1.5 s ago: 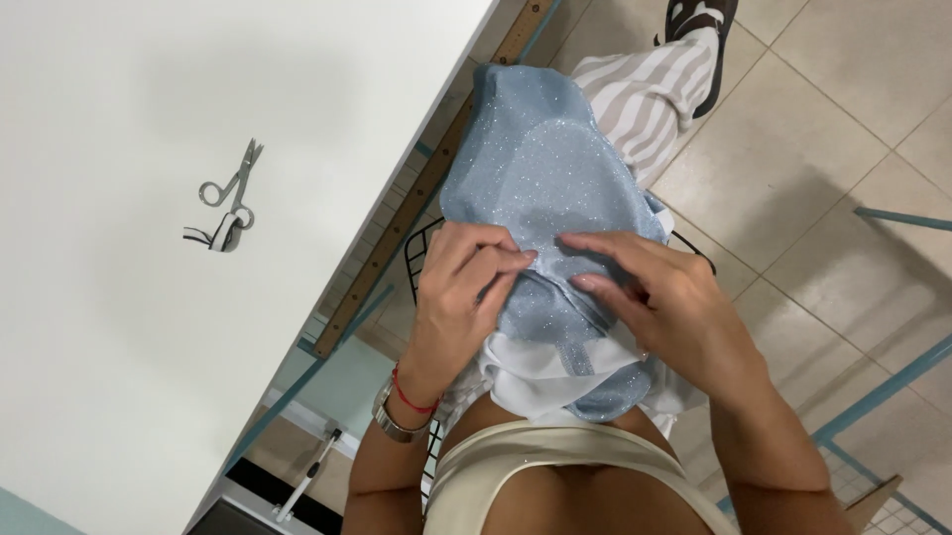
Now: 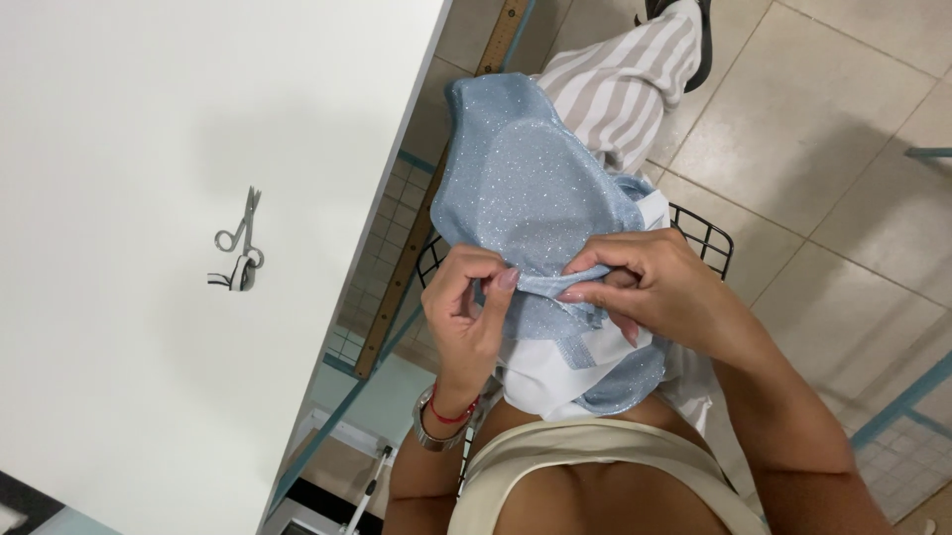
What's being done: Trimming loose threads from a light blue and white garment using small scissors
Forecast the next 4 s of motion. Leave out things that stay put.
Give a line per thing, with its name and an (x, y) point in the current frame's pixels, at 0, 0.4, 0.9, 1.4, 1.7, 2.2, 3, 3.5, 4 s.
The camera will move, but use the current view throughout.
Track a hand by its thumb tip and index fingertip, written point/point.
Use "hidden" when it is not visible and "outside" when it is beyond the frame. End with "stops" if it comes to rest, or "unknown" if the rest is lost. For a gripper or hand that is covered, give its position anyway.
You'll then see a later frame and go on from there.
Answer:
light blue and white glittery garment: (543, 245) (547, 246) (546, 246) (548, 248) (551, 248) (567, 260) (582, 263) (565, 258) (557, 267)
left hand: (512, 264)/(513, 287) (522, 274)/(524, 284) (537, 272)/(537, 289) (545, 278)/(540, 284) (526, 272)/(521, 293) (505, 272)/(501, 304) (605, 338)/(586, 298) (575, 322)/(589, 324) (633, 337)/(631, 344)
right hand: (574, 296)/(572, 293) (575, 289)/(572, 290) (575, 291)/(569, 294) (572, 307)/(570, 298) (574, 304)/(571, 297) (570, 293)/(563, 290) (622, 311)/(612, 296) (726, 328)/(722, 333) (727, 340)/(726, 336)

